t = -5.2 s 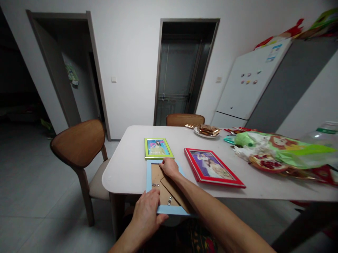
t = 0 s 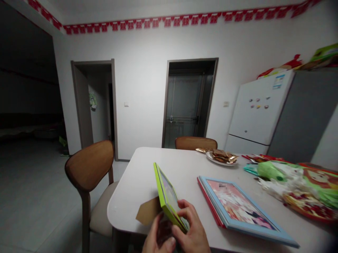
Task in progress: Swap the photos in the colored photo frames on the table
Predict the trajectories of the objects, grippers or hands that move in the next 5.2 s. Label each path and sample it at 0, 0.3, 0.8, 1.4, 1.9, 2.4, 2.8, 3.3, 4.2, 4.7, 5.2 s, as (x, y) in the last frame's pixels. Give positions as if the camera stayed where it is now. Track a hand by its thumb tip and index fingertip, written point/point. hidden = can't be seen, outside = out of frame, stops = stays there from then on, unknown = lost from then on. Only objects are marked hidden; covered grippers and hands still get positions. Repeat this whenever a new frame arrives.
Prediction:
lime green photo frame: (168, 197) (175, 194) (173, 203) (170, 206) (170, 206) (168, 206) (168, 206) (169, 207) (169, 208) (169, 207) (174, 210)
brown backing board with stand: (152, 209) (171, 192) (172, 201) (170, 205) (170, 205) (167, 202) (167, 202) (170, 197) (166, 206) (167, 205) (150, 200)
photo of woman in yellow dress: (171, 196) hidden hidden hidden hidden hidden hidden hidden hidden hidden (173, 211)
left hand: (176, 241)/(172, 216) (185, 247)/(178, 211) (163, 236)/(173, 221) (161, 239)/(168, 228) (160, 238)/(167, 224) (161, 239)/(166, 227) (161, 240)/(166, 227) (162, 241)/(168, 230) (161, 243)/(167, 226) (161, 239)/(166, 226) (136, 202)/(135, 194)
right hand: (176, 224)/(177, 218) (180, 211)/(181, 209) (181, 225)/(180, 232) (180, 225)/(176, 235) (182, 200)/(179, 202) (171, 226)/(166, 226) (171, 224)/(167, 225) (156, 204)/(155, 205) (165, 190)/(163, 188) (173, 211)/(172, 208) (168, 201)/(167, 193)

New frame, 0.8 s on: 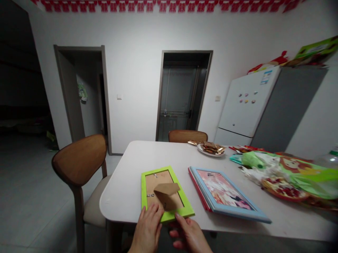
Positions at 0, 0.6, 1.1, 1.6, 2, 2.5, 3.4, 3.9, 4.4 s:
brown backing board with stand: (164, 191) (162, 194) (161, 195) (158, 193) (158, 192) (162, 187) (157, 196) (159, 195) (142, 191)
left hand: (154, 223)/(164, 209) (153, 226)/(160, 216) (152, 226)/(158, 212) (153, 226)/(158, 215) (153, 227)/(158, 215) (153, 229)/(159, 218) (152, 230)/(159, 214) (153, 227)/(158, 214) (128, 194)/(127, 186)
right hand: (171, 213)/(171, 219) (171, 213)/(166, 222) (174, 190)/(170, 191) (163, 214)/(158, 214) (163, 212)/(159, 213) (148, 195)/(147, 195) (157, 181)/(156, 179) (165, 200)/(164, 197) (160, 191)/(159, 184)

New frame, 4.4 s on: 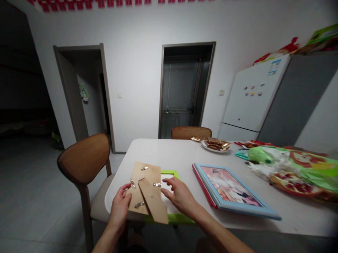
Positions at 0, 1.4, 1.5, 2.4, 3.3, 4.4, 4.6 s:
brown backing board with stand: (146, 190) (125, 197) stops
photo of woman in yellow dress: (169, 197) (144, 189) (145, 193) (149, 196) (175, 191) (172, 196) (174, 195)
left hand: (133, 192)/(131, 184) (133, 197)/(133, 184) (132, 202)/(131, 191) (144, 224)/(147, 204) (159, 194)/(155, 185) (152, 229)/(155, 206) (120, 221)/(121, 202)
right hand: (164, 189)/(163, 182) (189, 192)/(188, 180) (190, 193)/(188, 182) (162, 195)/(157, 190) (184, 184)/(177, 180) (178, 187)/(180, 183) (152, 198)/(151, 191)

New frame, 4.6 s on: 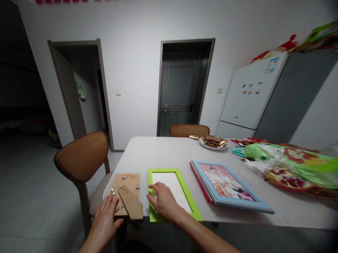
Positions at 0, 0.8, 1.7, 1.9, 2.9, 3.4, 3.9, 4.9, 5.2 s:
lime green photo frame: (170, 193) (170, 193) (167, 191) (167, 191) (166, 191) (166, 192) (165, 197) (181, 172) (219, 170)
brown backing board with stand: (125, 193) (165, 192) (169, 191) (169, 191) (165, 187) (162, 187) (160, 196) hidden hidden
photo of woman in yellow dress: (171, 191) hidden hidden hidden hidden hidden hidden hidden (216, 168)
left hand: (118, 218)/(120, 199) (160, 211)/(162, 201) (164, 221)/(163, 207) (164, 221)/(162, 200) (161, 220)/(161, 198) (160, 223)/(159, 199) (160, 232)/(157, 205) (185, 190)/(179, 183) (212, 185)/(201, 170)
right hand: (150, 195)/(149, 188) (184, 207)/(175, 194) (177, 187)/(177, 187) (176, 187)/(178, 191) (159, 192)/(156, 192) (156, 193)/(155, 194) (159, 176)/(159, 177) (177, 188)/(167, 187) (228, 173)/(224, 167)

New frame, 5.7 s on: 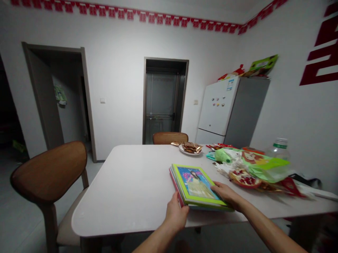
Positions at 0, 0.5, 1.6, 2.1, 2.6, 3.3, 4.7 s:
light blue photo frame: (184, 201) (145, 188) (136, 166) stops
red photo frame: (176, 188) (147, 191) (133, 182) stops
lime green photo frame: (197, 184) (145, 172) (128, 172) (128, 172) (133, 173) (137, 218) (143, 208)
brown backing board with stand: hidden hidden hidden hidden hidden (142, 216) (142, 208)
photo of woman in yellow dress: (197, 183) (147, 171) (139, 173) (139, 173) (138, 172) hidden hidden
right hand: (210, 186)/(205, 184) (159, 176)/(157, 174) (141, 159)/(146, 143) (140, 154)/(140, 171) (138, 192)/(137, 187) (157, 201)/(161, 187) (142, 189)/(143, 191)

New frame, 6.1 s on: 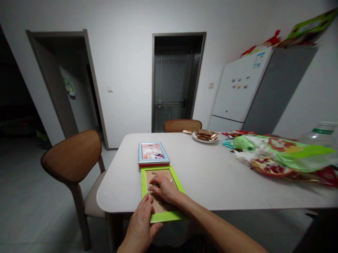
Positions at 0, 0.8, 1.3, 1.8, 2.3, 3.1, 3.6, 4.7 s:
lime green photo frame: (161, 192) (161, 191) (167, 208) (166, 191) (170, 188) (172, 193) (172, 197) (172, 197)
brown backing board with stand: (161, 190) (160, 190) (155, 183) (122, 191) (119, 192) stops
photo of woman in yellow dress: hidden hidden hidden (166, 190) (169, 186) (142, 192) (146, 193) (176, 188)
left hand: (155, 223)/(157, 203) (156, 225)/(158, 213) (148, 196)/(147, 185) (112, 196)/(111, 188) (149, 205)/(149, 189) (129, 203)/(125, 191) (135, 214)/(135, 196) (163, 211)/(159, 191)
right hand: (154, 187)/(151, 187) (167, 198)/(167, 192) (163, 190)/(160, 181) (181, 186)/(179, 178) (184, 182)/(175, 171) (186, 185)/(183, 179) (173, 184)/(171, 177) (183, 179)/(174, 174)

